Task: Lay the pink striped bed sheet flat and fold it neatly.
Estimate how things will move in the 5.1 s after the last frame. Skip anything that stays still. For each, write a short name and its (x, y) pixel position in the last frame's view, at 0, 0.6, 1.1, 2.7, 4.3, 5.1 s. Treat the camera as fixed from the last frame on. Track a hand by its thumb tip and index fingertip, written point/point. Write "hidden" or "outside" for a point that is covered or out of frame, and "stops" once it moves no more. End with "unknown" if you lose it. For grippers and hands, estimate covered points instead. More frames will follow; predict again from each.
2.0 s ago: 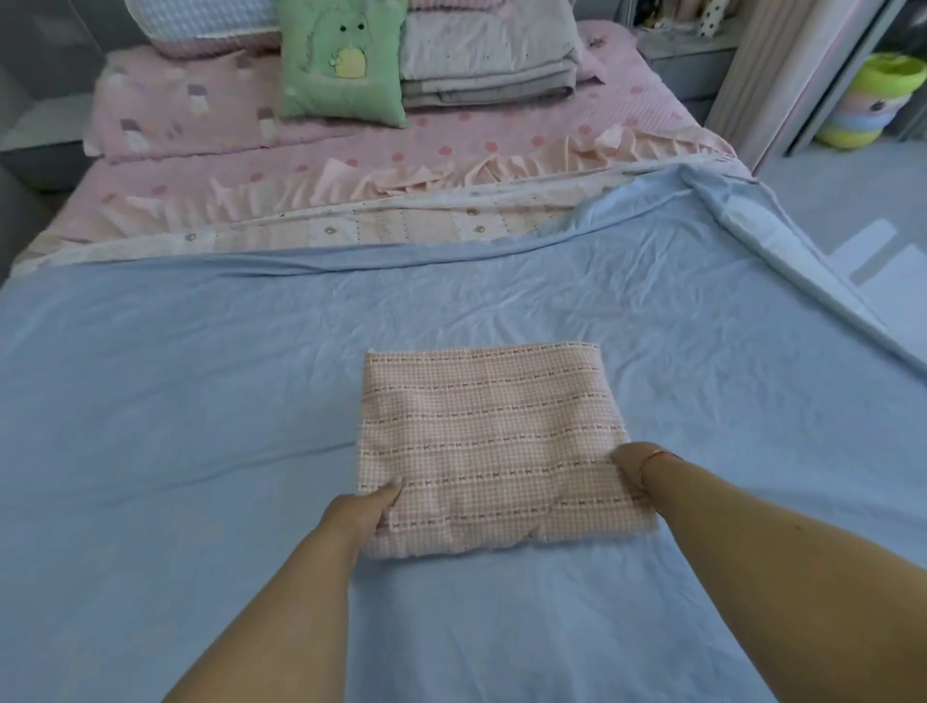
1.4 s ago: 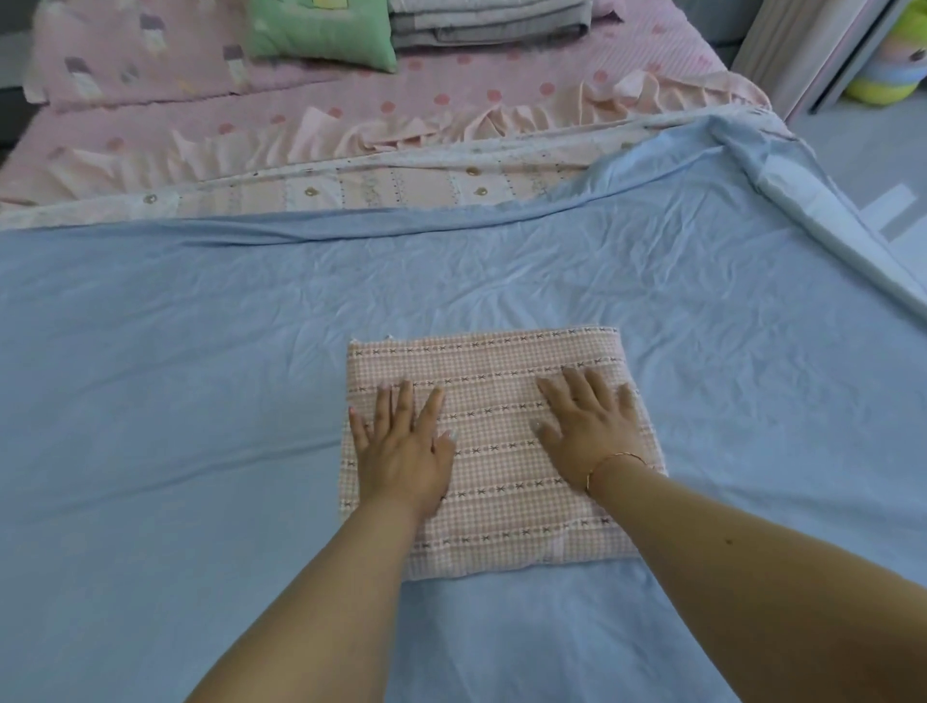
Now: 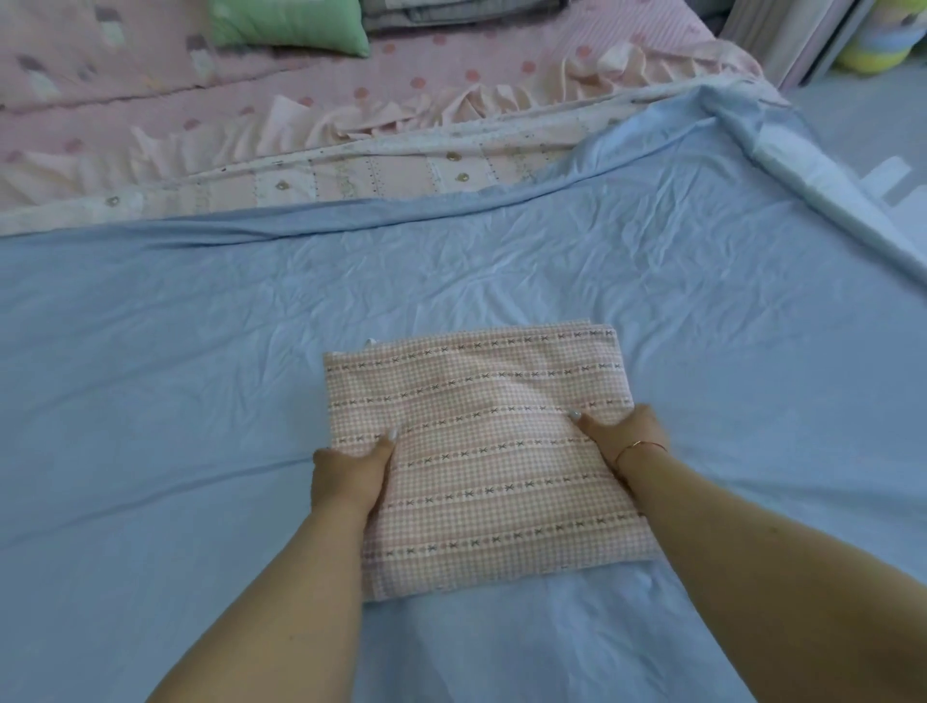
pink striped bed sheet: (490, 457) (598, 458) outside hidden outside outside
left hand: (393, 426)/(343, 453) (415, 381)/(401, 395) (718, 309)/(659, 329) unknown
right hand: (571, 411)/(619, 420) (728, 386)/(757, 408) outside unknown

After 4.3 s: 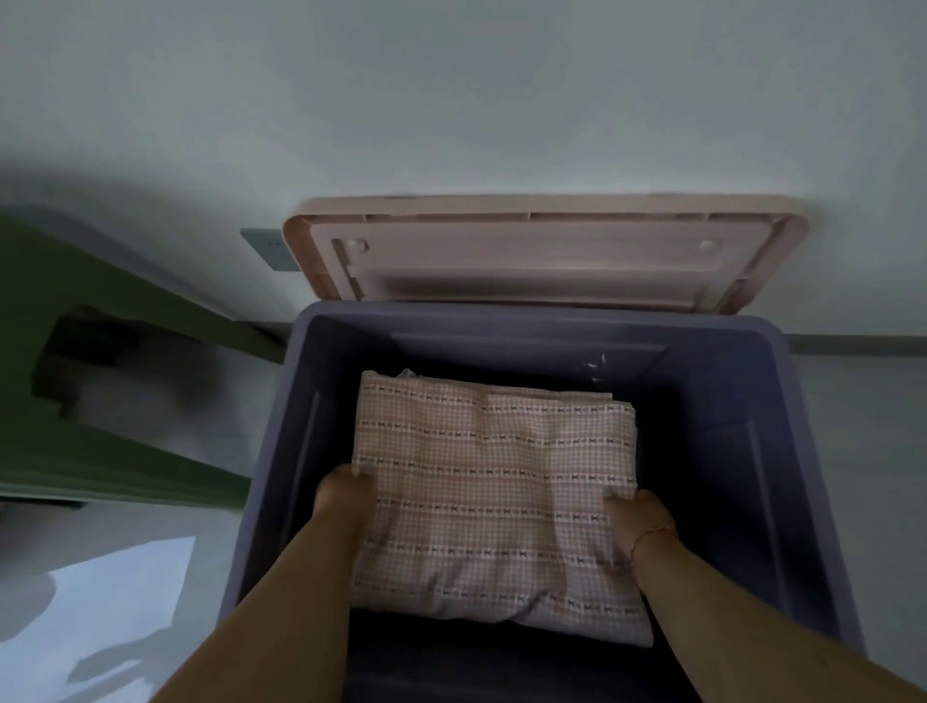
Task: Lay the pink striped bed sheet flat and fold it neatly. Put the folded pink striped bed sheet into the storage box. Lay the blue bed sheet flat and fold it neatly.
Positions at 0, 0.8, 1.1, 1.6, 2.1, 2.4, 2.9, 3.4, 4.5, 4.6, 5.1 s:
pink striped bed sheet: (497, 507) (495, 501) (526, 528) (526, 528) (526, 528) (526, 528) (526, 528) hidden hidden hidden hidden
left hand: (367, 478)/(362, 478) (451, 480)/(421, 453) (457, 449)/(436, 440) (462, 380)/(455, 409) unknown
right hand: (604, 487)/(617, 499) (540, 482)/(549, 466) (537, 435)/(542, 438) (597, 277)/(594, 323) unknown

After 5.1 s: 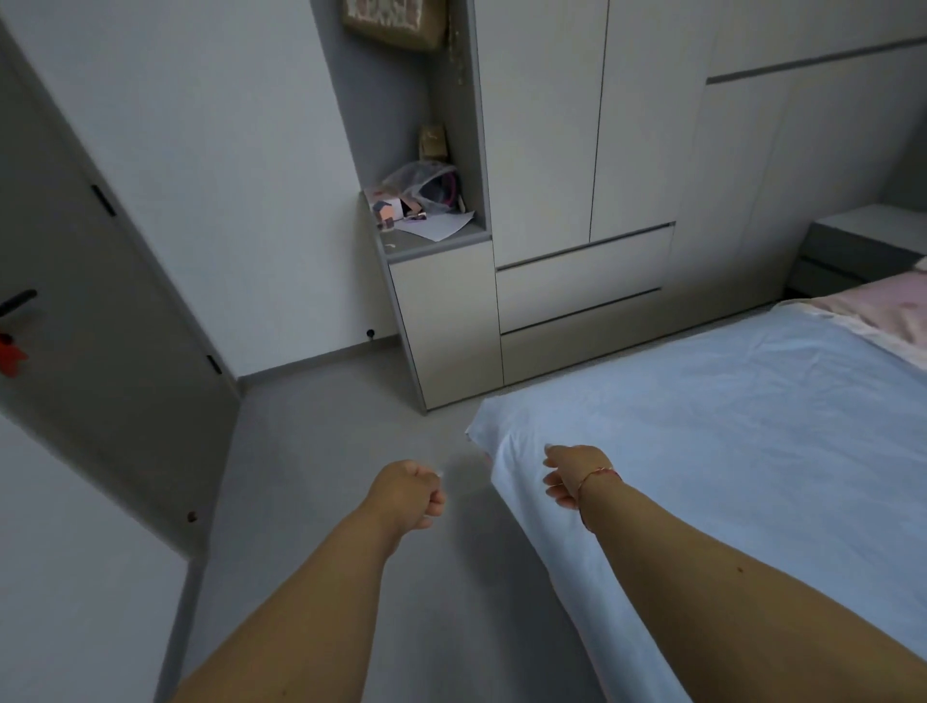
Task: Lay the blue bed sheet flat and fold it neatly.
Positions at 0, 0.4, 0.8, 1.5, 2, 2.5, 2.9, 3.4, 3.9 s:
blue bed sheet: (753, 457) (753, 457) (753, 457) (753, 457) (753, 457) (753, 457) (591, 382) (576, 349) (593, 349)
left hand: (435, 476)/(439, 488) (433, 369)/(436, 375) (459, 349)/(461, 352) (454, 372)/(457, 379) (466, 383)/(469, 399) (483, 396)/(485, 408) (488, 396)/(487, 404) (487, 365)/(488, 368) (481, 362)/(479, 365)
right hand: (548, 447)/(543, 469) (540, 384)/(536, 401) (548, 348)/(545, 368) (528, 365)/(535, 385) (516, 378)/(523, 388) (522, 385)/(522, 389) (521, 385)/(522, 391) (530, 368)/(520, 386) (527, 345)/(519, 360)

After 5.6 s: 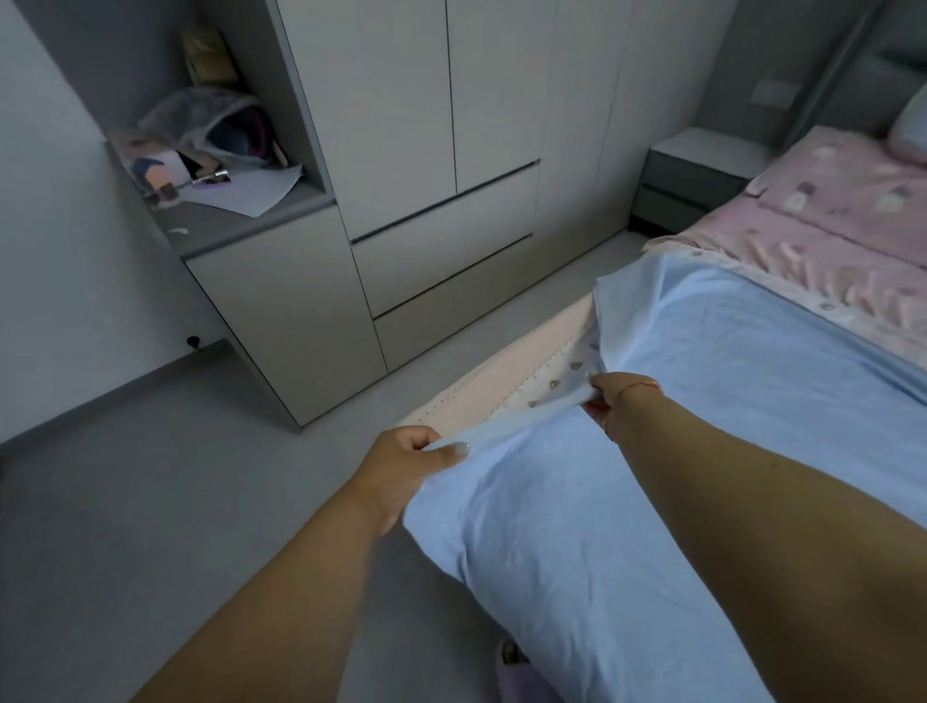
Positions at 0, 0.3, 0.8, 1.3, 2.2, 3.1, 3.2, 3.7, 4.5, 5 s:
blue bed sheet: (739, 399) (822, 439) outside outside hidden hidden hidden hidden hidden hidden
left hand: (471, 449)/(447, 454) (496, 506)/(462, 516) (644, 586)/(581, 588) outside unknown
right hand: (586, 377)/(589, 381) (634, 379)/(631, 382) (764, 424)/(785, 442) outside outside unknown

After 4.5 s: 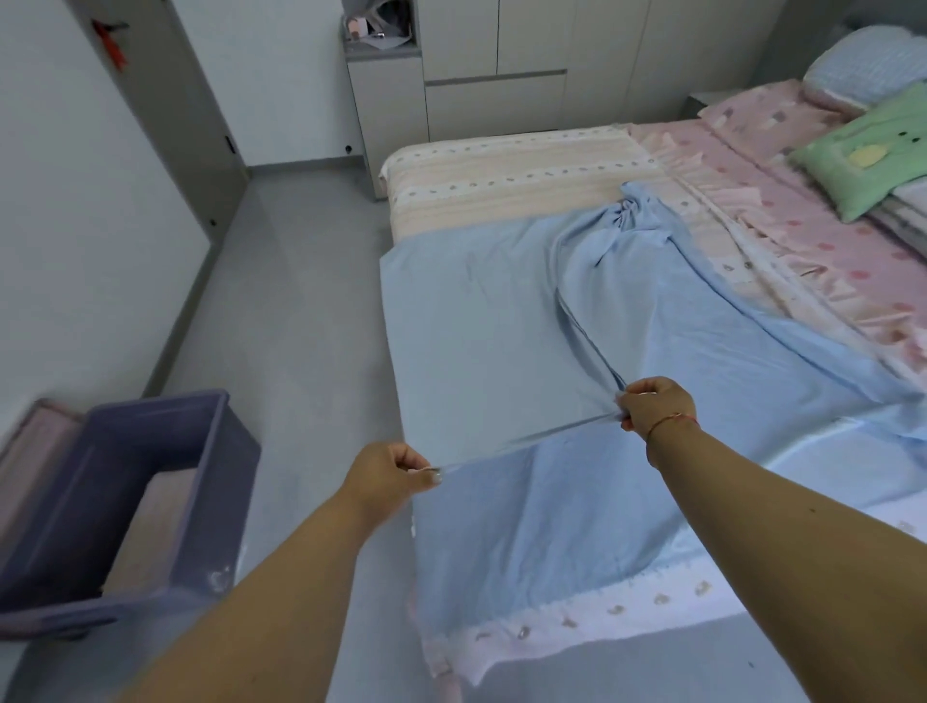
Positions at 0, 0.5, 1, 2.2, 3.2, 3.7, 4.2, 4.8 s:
blue bed sheet: (594, 384) (617, 429) (592, 441) (570, 361) (570, 361) (617, 356) (622, 378) (644, 368)
left hand: (439, 476)/(426, 477) (429, 593)/(413, 594) (431, 641)/(426, 643) (697, 477)/(691, 495) (868, 361)/(860, 372) (837, 379)/(818, 395) (883, 422)/(895, 456) (879, 405)/(879, 429)
right hand: (621, 396)/(626, 394) (634, 490)/(639, 490) (608, 539)/(614, 544) (860, 497)/(872, 511) outside outside (899, 402)/(907, 420) outside

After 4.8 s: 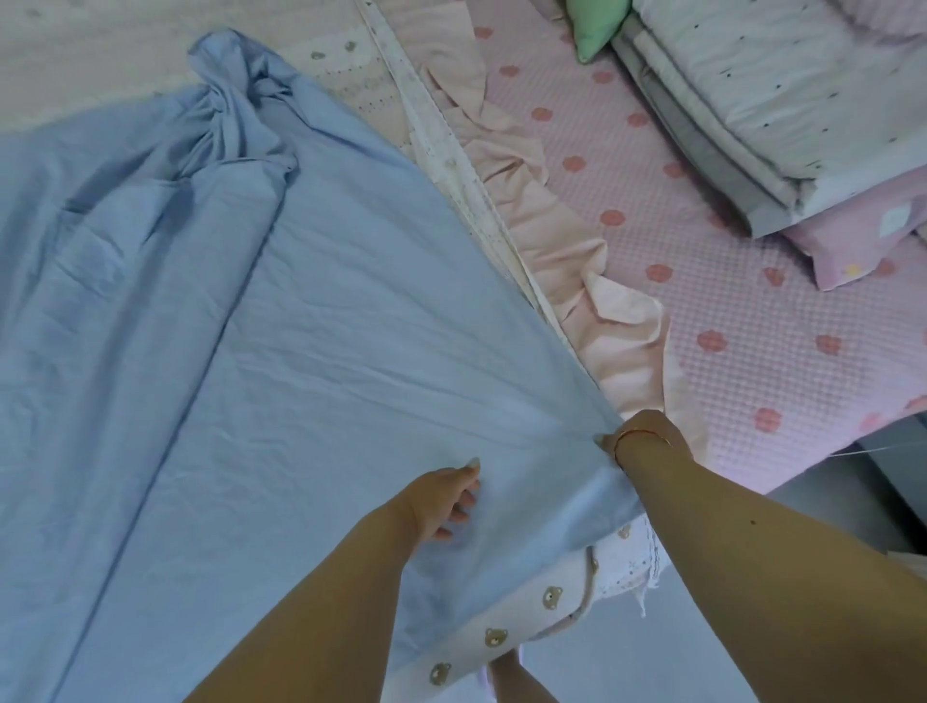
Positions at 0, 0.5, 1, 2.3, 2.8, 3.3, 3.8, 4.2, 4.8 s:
blue bed sheet: (268, 370) (215, 407) (215, 407) (158, 419) (188, 424) (217, 422) (205, 414) (198, 411) (182, 405)
left hand: (473, 459)/(481, 486) (378, 434)/(392, 453) (151, 466)/(148, 468) (20, 469)/(31, 485) (286, 612)/(253, 633) (264, 508)/(275, 508) (256, 445)/(259, 428) (244, 359)/(301, 365) (411, 397)/(410, 339)
right hand: (599, 439)/(629, 446) (442, 384)/(466, 387) (276, 394)/(295, 410) (172, 411)/(185, 430) (232, 380)/(254, 408) (286, 394)/(287, 432) (317, 379)/(317, 415) (328, 338)/(314, 378) (397, 266)/(372, 320)

